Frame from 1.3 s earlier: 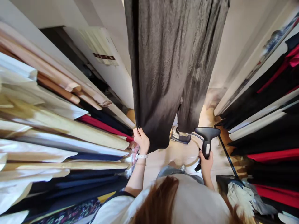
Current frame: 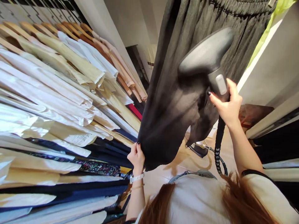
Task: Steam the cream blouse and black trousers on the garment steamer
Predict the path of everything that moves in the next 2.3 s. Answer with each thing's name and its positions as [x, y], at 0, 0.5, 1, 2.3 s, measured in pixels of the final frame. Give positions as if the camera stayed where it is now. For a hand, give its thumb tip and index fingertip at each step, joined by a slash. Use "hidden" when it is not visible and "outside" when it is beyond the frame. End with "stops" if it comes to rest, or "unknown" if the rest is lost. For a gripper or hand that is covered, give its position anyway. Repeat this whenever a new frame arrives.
black trousers on a clip hanger: [192, 87] [196, 74] [190, 87] [190, 79]
black handheld steamer head: [212, 67] [182, 105] [196, 71] [176, 113]
left hand: [138, 144]/[140, 145] [142, 148]/[143, 148] [143, 157]/[144, 157] [147, 157]/[147, 157]
right hand: [209, 96]/[221, 79] [194, 116]/[194, 104] [197, 96]/[203, 82] [187, 124]/[185, 113]

